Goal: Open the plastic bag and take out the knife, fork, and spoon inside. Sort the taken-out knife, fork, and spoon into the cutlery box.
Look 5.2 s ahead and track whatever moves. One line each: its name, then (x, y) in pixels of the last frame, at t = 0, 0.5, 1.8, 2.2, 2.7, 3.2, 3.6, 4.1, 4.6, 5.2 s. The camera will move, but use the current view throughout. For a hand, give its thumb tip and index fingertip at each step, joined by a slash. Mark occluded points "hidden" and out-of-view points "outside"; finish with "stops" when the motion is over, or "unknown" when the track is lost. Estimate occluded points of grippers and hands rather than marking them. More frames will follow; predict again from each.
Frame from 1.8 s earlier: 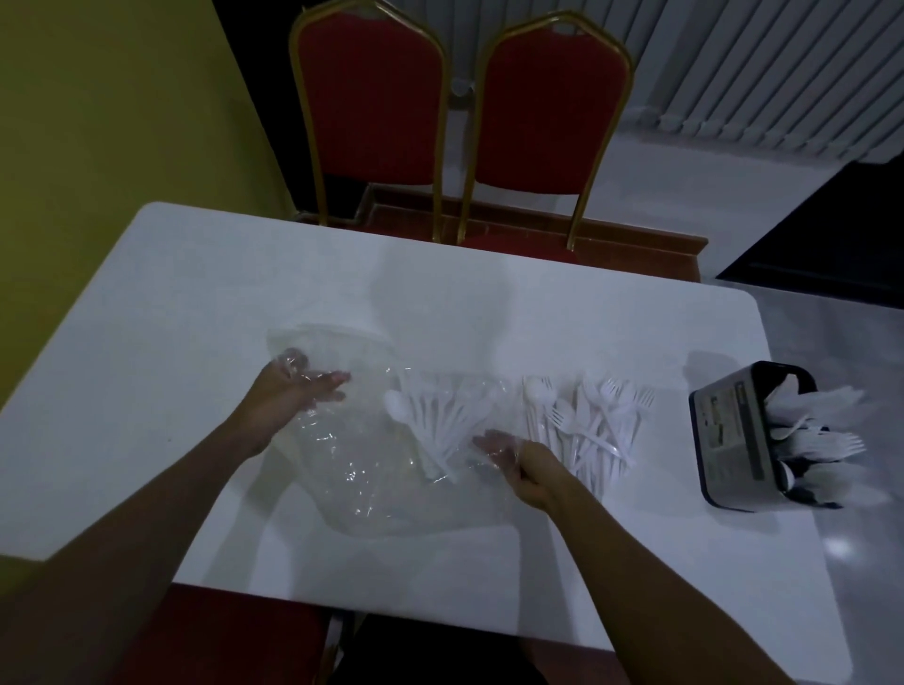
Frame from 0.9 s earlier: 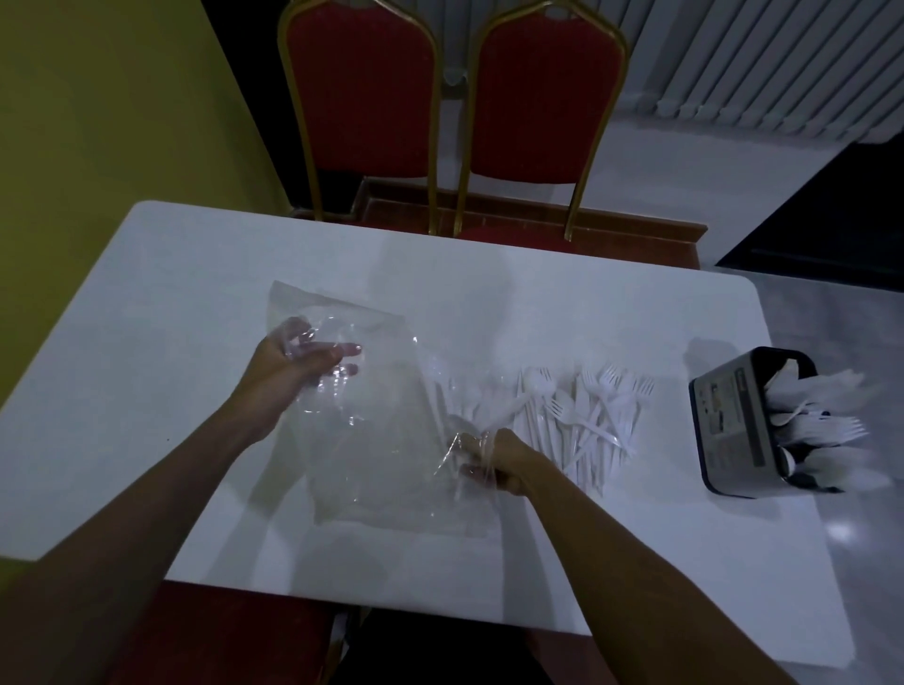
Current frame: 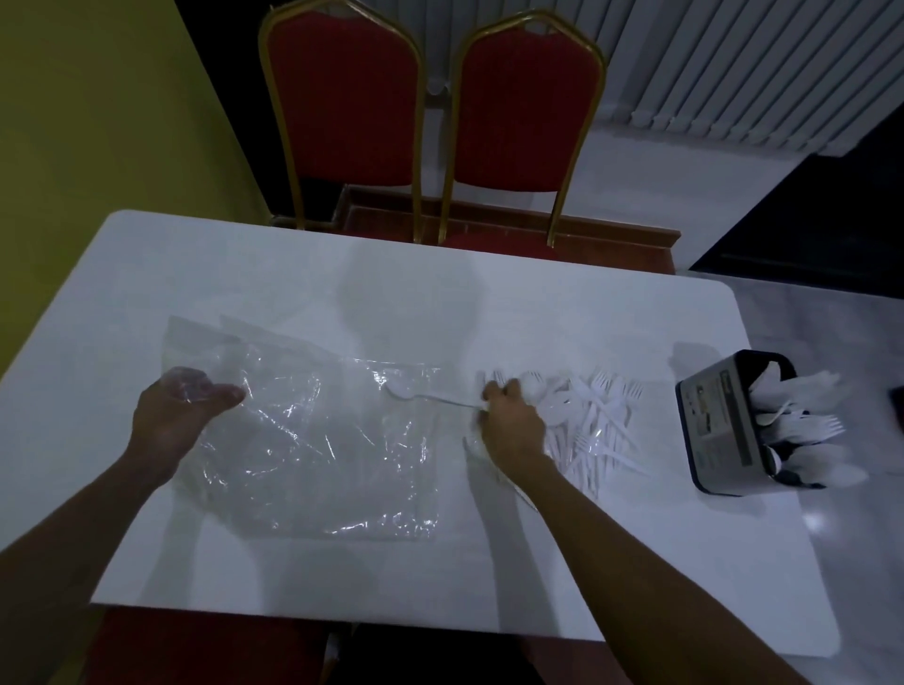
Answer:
clear plastic bag: (308, 435) (297, 443) (230, 416) stops
bunch of white plastic knives: hidden hidden hidden hidden hidden hidden (463, 399) (463, 416) (489, 422) (469, 434)
bunch of white plastic knives: hidden hidden hidden hidden hidden hidden (590, 418) (556, 421) (534, 416) (551, 410)
left hand: (245, 391)/(214, 383) (341, 430)/(307, 400) (478, 429)/(463, 435) (469, 414)/(459, 417) (529, 420)/(518, 411) (504, 408)/(489, 422) (468, 398)/(454, 415) (470, 423)/(457, 427) (503, 442)/(486, 436) (475, 438)/(478, 436)
right hand: (492, 408)/(494, 387) (483, 399)/(482, 389) (493, 464)/(513, 447) (515, 449)/(530, 441) (585, 440)/(577, 431) (554, 438)/(570, 437) (590, 417)/(597, 419) (547, 425)/(564, 423) (532, 435)/(539, 439) (544, 409)/(560, 422)

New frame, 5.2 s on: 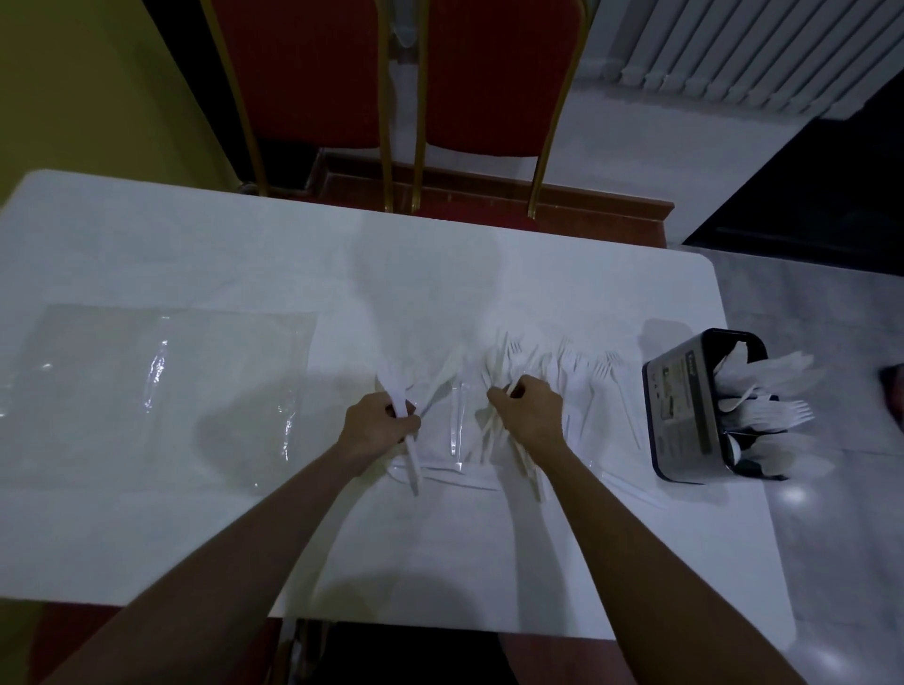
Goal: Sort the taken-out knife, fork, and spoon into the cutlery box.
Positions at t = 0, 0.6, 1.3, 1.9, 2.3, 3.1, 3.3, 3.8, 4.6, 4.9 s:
bunch of white plastic knives: (404, 419) (371, 404) (382, 378) (548, 305) (741, 311) (783, 373) (786, 376) (766, 376) hidden hidden
bunch of white plastic knives: (499, 393) (474, 404) (480, 395) (676, 319) outside (811, 366) (813, 371) (794, 376) hidden hidden
left hand: (416, 423)/(416, 421) (393, 404)/(386, 415) (397, 392)/(395, 395) (557, 328)/(555, 327) (740, 317)/(723, 321) (755, 388)/(747, 368) (749, 399)/(759, 356) (681, 368)/(701, 331) (506, 420)/(494, 429) (462, 421)/(451, 425)
right hand: (494, 392)/(509, 406) (468, 416)/(481, 426) (460, 401)/(478, 410) (632, 338)/(648, 350) (876, 327)/(877, 338) (812, 369)/(803, 351) (815, 367)/(794, 347) (812, 334)/(805, 322) (526, 435)/(544, 424) (540, 408)/(547, 405)

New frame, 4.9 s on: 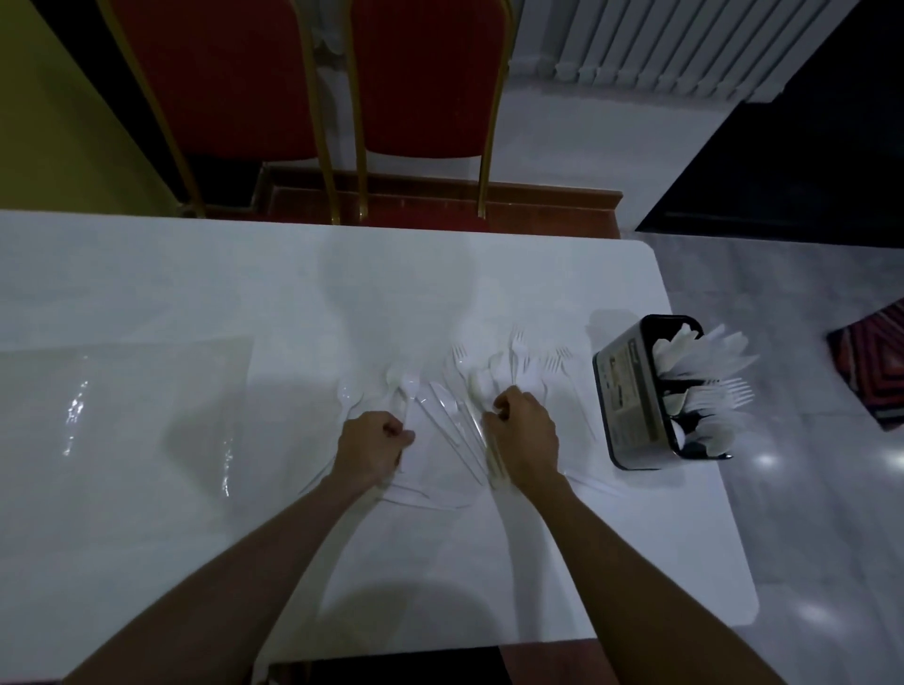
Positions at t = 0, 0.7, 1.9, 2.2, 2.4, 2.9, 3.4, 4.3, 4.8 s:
white plastic knife: hidden hidden hidden (504, 305) (624, 293) (693, 340) (694, 347) hidden hidden
few white plastic knives: hidden hidden (471, 390) (618, 323) (780, 294) (729, 338) (714, 352) hidden hidden
left hand: (413, 433)/(403, 438) (406, 422)/(392, 426) (419, 420)/(415, 430) (512, 318)/(506, 314) (630, 300)/(623, 286) (690, 348)/(679, 336) (679, 350)/(680, 346) (527, 428)/(491, 429) (438, 439)/(421, 449)
right hand: (491, 411)/(498, 407) (461, 431)/(473, 435) (469, 417)/(483, 421) (585, 344)/(595, 341) (732, 317)/(741, 311) (699, 365)/(716, 349) (716, 354)/(717, 339) (560, 457)/(574, 454) (491, 427)/(503, 428)

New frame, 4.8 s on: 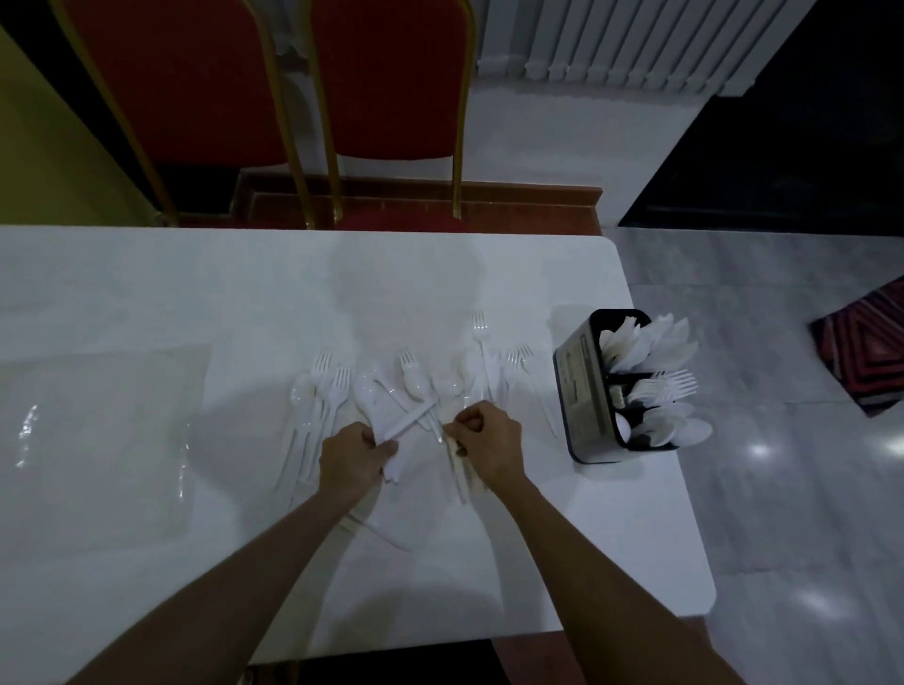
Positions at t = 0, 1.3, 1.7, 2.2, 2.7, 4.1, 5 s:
bunch of white plastic knives: (400, 427) hidden (415, 406) (403, 417) (412, 424) (447, 417) (436, 425)
bunch of white plastic knives: hidden (475, 404) (508, 402) (504, 406) (477, 414) (511, 406) (490, 404)
left hand: (395, 440)/(378, 450) (429, 421)/(421, 417) (421, 412)/(411, 417) (407, 429)/(391, 439) (425, 430)/(416, 439) (464, 428)/(454, 438) (448, 441)/(440, 447)
right hand: (446, 426)/(459, 426) (463, 427)/(482, 428) (494, 414)/(509, 419) (497, 418)/(506, 431) (460, 436)/(478, 445) (500, 430)/(519, 437) (507, 434)/(508, 430)

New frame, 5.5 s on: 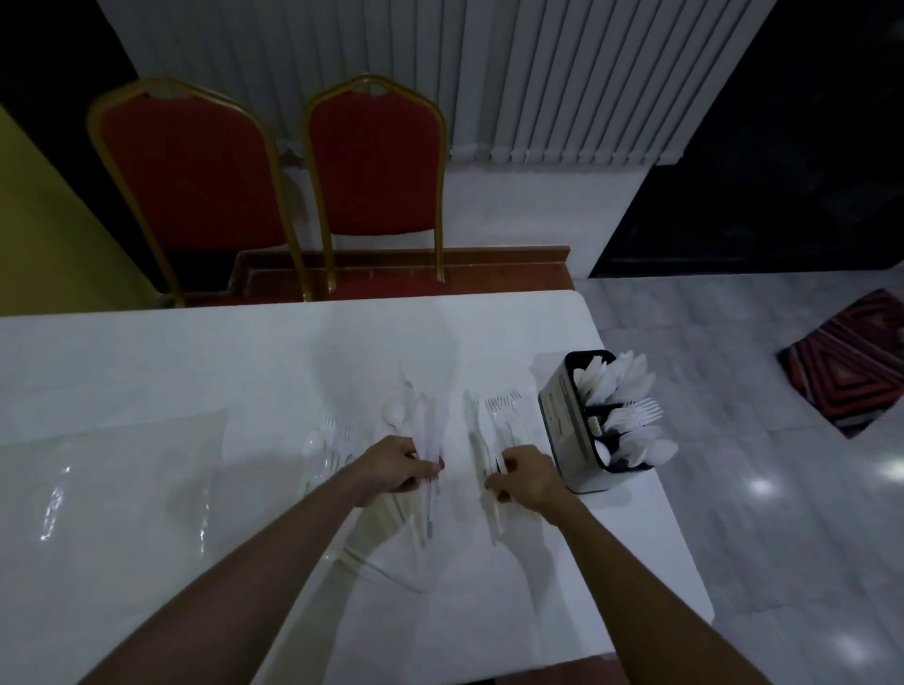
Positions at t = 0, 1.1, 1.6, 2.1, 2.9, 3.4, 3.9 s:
bunch of white plastic knives: (428, 449) (438, 447) (423, 453) (410, 443) (395, 453) (491, 340) (593, 339)
bunch of white plastic knives: (492, 445) (498, 430) (492, 439) (476, 452) (474, 451) (612, 347) (651, 361)
left hand: (439, 468)/(439, 468) (447, 467)/(442, 474) (439, 473)/(433, 478) (416, 456)/(413, 458) (401, 466)/(392, 472) (498, 368)/(498, 357) (604, 358)/(597, 351)
right hand: (487, 481)/(501, 484) (505, 455)/(502, 447) (494, 461)/(498, 463) (492, 450)/(483, 478) (478, 464)/(478, 454) (583, 370)/(588, 365) (631, 380)/(657, 384)

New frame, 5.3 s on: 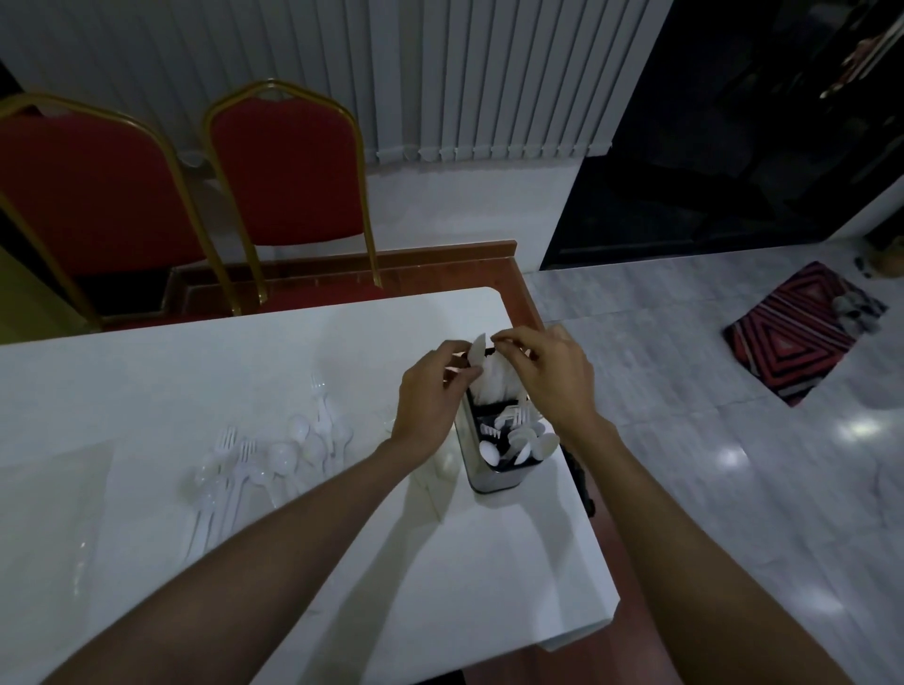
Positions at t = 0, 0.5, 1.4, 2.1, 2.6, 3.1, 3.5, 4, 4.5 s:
bunch of white plastic knives: (479, 362) (481, 381) hidden hidden hidden hidden hidden hidden hidden
white plastic knife: hidden hidden hidden hidden (401, 438) (390, 454) (386, 457) (355, 418) (345, 445)
left hand: (476, 364)/(474, 355) (464, 388)/(470, 384) (398, 442)/(392, 465) (360, 465)/(348, 477) (336, 492)/(324, 480) (338, 514)/(322, 499) (308, 513)/(295, 502) (262, 508)/(250, 510) (255, 563)/(240, 601)
right hand: (500, 344)/(495, 336) (504, 369)/(504, 359) (412, 477)/(425, 464) (416, 461)/(427, 463) (403, 464)/(413, 466) (399, 477)/(411, 476) (400, 475)/(407, 479) (358, 440)/(365, 452) (335, 475)/(344, 486)

